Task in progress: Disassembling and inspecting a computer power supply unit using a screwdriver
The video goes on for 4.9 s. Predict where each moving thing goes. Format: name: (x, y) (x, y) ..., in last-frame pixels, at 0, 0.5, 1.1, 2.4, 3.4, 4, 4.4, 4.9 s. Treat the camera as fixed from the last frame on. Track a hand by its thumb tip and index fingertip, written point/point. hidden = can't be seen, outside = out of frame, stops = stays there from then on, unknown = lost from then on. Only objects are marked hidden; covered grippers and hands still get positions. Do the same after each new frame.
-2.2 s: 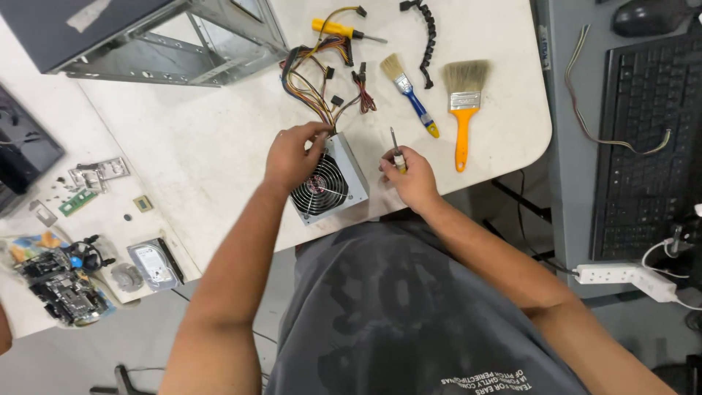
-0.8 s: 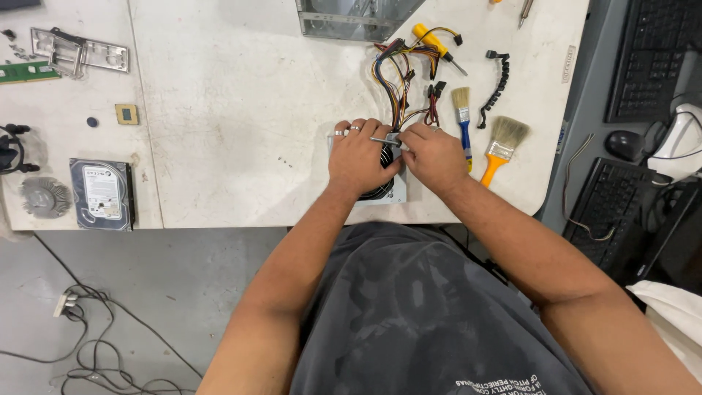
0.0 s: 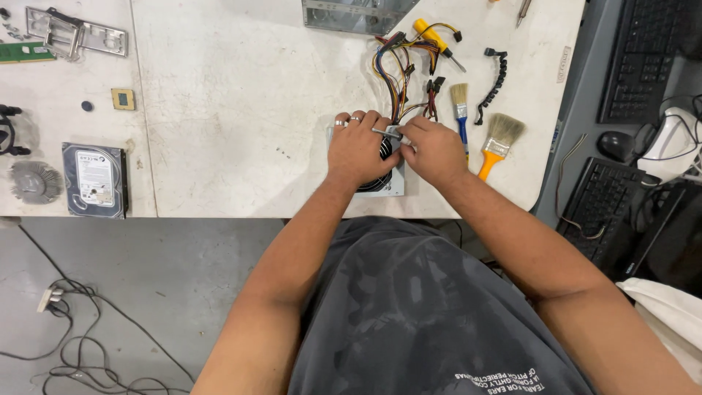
yellow-handled screwdriver: (406, 140) (438, 139) (432, 141) (408, 132) (417, 134) (404, 130) (407, 128) (412, 119)
left hand: (398, 155)/(387, 124) (397, 150)/(397, 123) (398, 149)/(397, 127) (393, 146)/(393, 120) (421, 140)/(424, 128) (416, 149)/(423, 114) (420, 135)/(418, 119) (417, 133)/(428, 109)
right hand: (401, 142)/(399, 133) (435, 150)/(433, 126) (436, 147)/(437, 137) (415, 128)/(423, 130) (414, 129)/(452, 145) (395, 123)/(428, 153) (405, 115)/(437, 137) (406, 128)/(433, 138)

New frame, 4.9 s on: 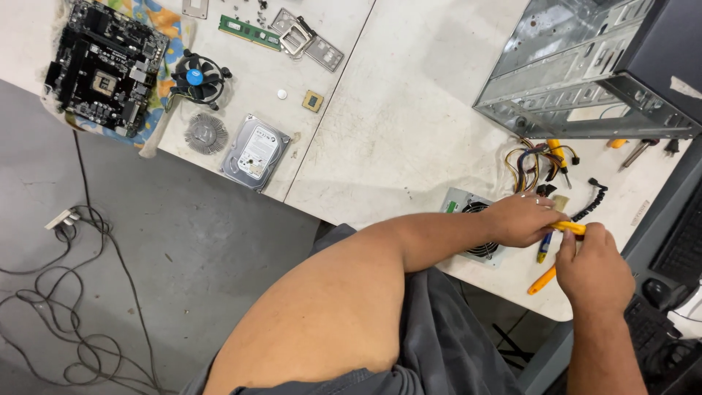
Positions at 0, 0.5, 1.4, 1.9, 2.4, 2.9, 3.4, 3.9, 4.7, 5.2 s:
yellow-handled screwdriver: (560, 225) (552, 232) (549, 224) (557, 226) (594, 265) (540, 291) (522, 285) (531, 282) (533, 253) (520, 227)
left hand: (552, 235)/(567, 219) (555, 245)/(566, 225) (501, 221)/(514, 209) (402, 205)/(409, 198) (409, 191)/(408, 191) (472, 202)/(475, 200) (480, 202)/(482, 200) (470, 198)/(469, 195) (474, 200)/(478, 197) (473, 198)/(476, 195)
right hand: (570, 234)/(586, 250) (573, 229)/(576, 248) (565, 221)/(573, 238) (574, 223)/(584, 239) (629, 278)/(619, 297) (574, 300)/(564, 308) (552, 294)/(545, 300) (560, 289)/(552, 295) (557, 260)/(552, 268) (528, 232)/(534, 237)

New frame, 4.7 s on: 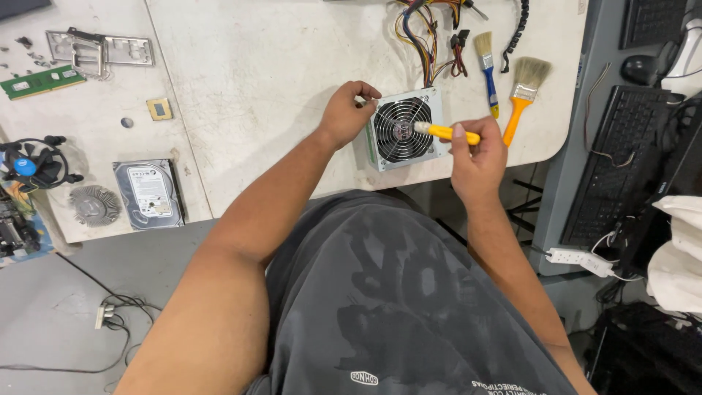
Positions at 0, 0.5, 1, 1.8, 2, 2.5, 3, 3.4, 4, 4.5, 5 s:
yellow-handled screwdriver: (437, 131) (403, 115) (396, 105) (391, 92) (381, 99) (390, 109) (400, 105) (390, 104) (379, 102) (369, 100) (388, 93)
left hand: (373, 102)/(376, 96) (372, 101)/(375, 95) (364, 99)/(374, 95) (387, 105)/(396, 89) (374, 121)/(379, 95) (375, 120)/(376, 100) (372, 120)/(372, 98) (373, 120)/(373, 99) (375, 120)/(373, 100) (377, 116)/(373, 93) (391, 112)/(383, 94)
right hand: (460, 124)/(463, 134) (413, 115)/(422, 117) (387, 101)/(412, 100) (410, 100)/(410, 82) (376, 100)/(407, 89) (390, 109)/(417, 109) (398, 100)/(416, 102) (389, 110)/(407, 115) (385, 102)/(388, 92) (370, 105)/(373, 85) (381, 101)/(405, 90)

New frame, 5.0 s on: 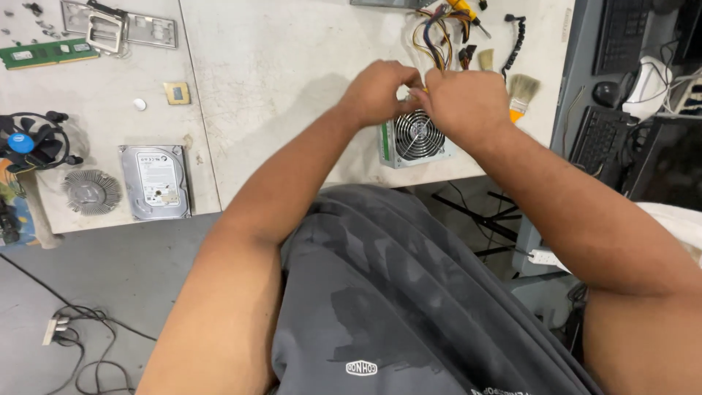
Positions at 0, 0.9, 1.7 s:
right hand: (418, 97)/(439, 89) (422, 88)/(445, 91) (427, 82)/(456, 104)

